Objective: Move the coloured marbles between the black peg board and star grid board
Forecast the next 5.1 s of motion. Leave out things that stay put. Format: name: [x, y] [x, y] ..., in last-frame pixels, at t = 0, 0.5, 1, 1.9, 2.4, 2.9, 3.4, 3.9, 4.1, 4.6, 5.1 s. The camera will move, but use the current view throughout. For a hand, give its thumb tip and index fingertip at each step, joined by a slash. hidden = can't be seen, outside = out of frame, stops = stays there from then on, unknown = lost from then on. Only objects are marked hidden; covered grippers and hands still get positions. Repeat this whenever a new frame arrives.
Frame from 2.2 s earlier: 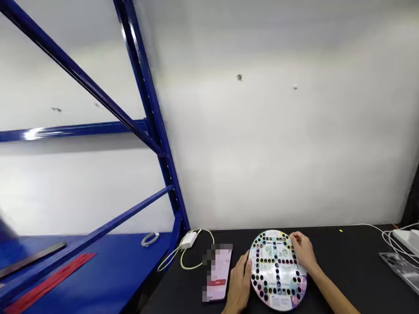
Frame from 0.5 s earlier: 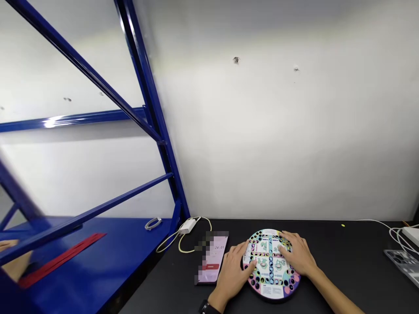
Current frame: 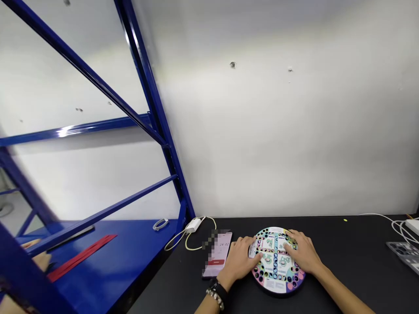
round black peg board lid with printed face: [277, 259] [276, 261] [295, 228] [331, 236] stops
left hand: [261, 253]/[258, 239] [257, 247]/[255, 234] [246, 231]/[251, 227] [257, 247]/[253, 242] [256, 249]/[256, 250] [254, 246]/[252, 255] [247, 229]/[250, 243] [292, 236]/[292, 234] [280, 232]/[281, 224] [270, 245]/[266, 228] [265, 241]/[262, 236]
right hand: [287, 244]/[286, 232] [288, 240]/[288, 231] [313, 213]/[317, 219] [286, 241]/[290, 244] [288, 243]/[289, 237] [289, 243]/[290, 240] [290, 233]/[293, 234] unknown

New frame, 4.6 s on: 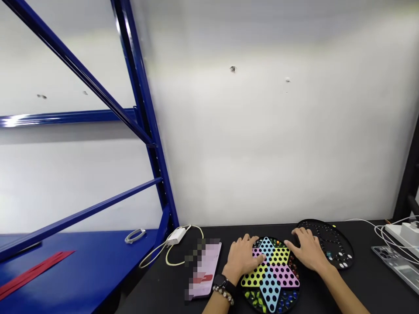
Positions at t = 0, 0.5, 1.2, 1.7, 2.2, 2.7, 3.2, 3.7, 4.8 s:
colourful star grid board: [270, 273] [269, 278] [269, 278] [269, 278] [269, 278] [271, 279] [269, 279] [276, 276] [275, 283]
left hand: [264, 255]/[259, 238] [259, 251]/[256, 246] [256, 245]/[254, 253] [251, 239]/[246, 254] [282, 250]/[279, 255] [270, 262]/[268, 242] [269, 258]/[257, 241] [260, 258]/[251, 249] [258, 250]/[254, 261]
right hand: [289, 244]/[291, 239] [278, 273]/[275, 242] [277, 272]/[276, 245] [278, 260]/[278, 243] [273, 241]/[271, 265] [302, 229]/[308, 242] [289, 238]/[293, 236] [279, 250]/[284, 245] [278, 257]/[276, 252]

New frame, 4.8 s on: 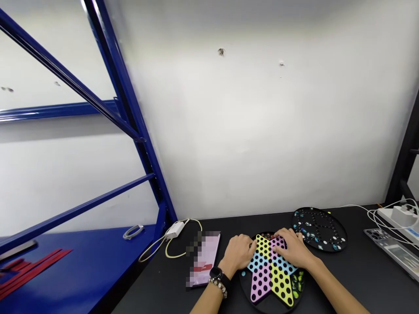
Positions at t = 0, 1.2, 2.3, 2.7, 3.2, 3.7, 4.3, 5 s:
left hand: [256, 239]/[252, 249] [277, 241]/[276, 248] [250, 247]/[250, 249] [250, 243]/[251, 246] [250, 244]/[252, 246] [268, 241]/[270, 235] [271, 255]/[258, 243] [260, 247]/[258, 240]

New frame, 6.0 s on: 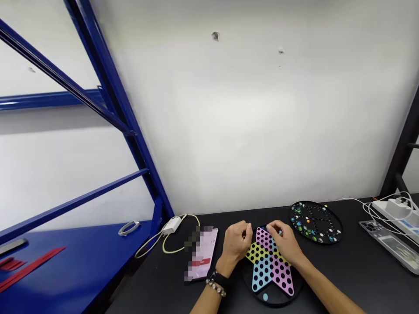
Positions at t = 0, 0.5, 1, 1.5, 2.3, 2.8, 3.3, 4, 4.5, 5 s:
colourful star grid board: [270, 262] [270, 262] [271, 264] [271, 262] [268, 253] [268, 253] [268, 253] [269, 251] [270, 244] [269, 247]
handful of dark blue marbles: hidden hidden [264, 232] hidden hidden [242, 226] hidden hidden hidden hidden
left hand: [249, 224]/[250, 241] [276, 243]/[277, 229] [274, 249]/[260, 237] [255, 239]/[251, 235] [251, 235]/[249, 244] [246, 217]/[246, 233] [276, 230]/[275, 219] [267, 239]/[262, 227] [260, 239]/[254, 228] [255, 229]/[254, 228]
right hand: [267, 225]/[266, 234] [280, 212]/[283, 229] [309, 214]/[311, 219] [265, 250]/[268, 229] [265, 238]/[265, 223] [289, 204]/[278, 214] unknown

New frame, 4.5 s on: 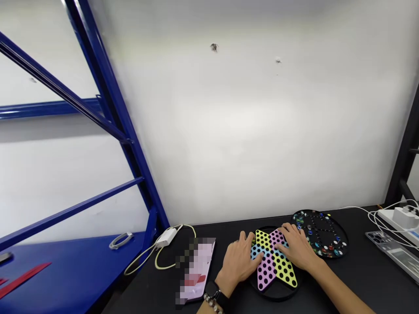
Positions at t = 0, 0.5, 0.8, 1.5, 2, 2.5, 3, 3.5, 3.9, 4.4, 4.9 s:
left hand: [260, 252]/[254, 239] [255, 241]/[254, 240] [255, 242]/[252, 253] [254, 238]/[248, 255] [254, 240]/[246, 257] [255, 240]/[247, 253] [248, 233]/[243, 250] [277, 251]/[277, 252] [275, 251]/[281, 245] [263, 244]/[267, 239] [266, 258]/[257, 234]
right hand: [278, 243]/[276, 233] [274, 247]/[274, 238] [274, 249]/[273, 239] [272, 250]/[272, 239] [272, 250]/[271, 240] [272, 250]/[271, 240] [272, 248]/[271, 239] [270, 234]/[269, 255] [272, 231]/[273, 247] [299, 222]/[303, 228] [270, 251]/[270, 237]

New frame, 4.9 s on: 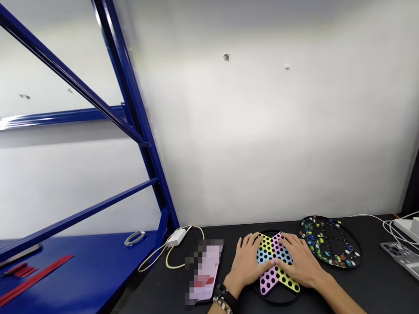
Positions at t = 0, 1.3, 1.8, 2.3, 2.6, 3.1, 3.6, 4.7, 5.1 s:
left hand: [274, 262]/[264, 238] [266, 256]/[263, 237] stops
right hand: [279, 255]/[279, 241] [274, 263]/[275, 245] [308, 232]/[306, 229] [316, 233]/[315, 233] [320, 220]/[319, 227] [320, 224]/[321, 235] unknown

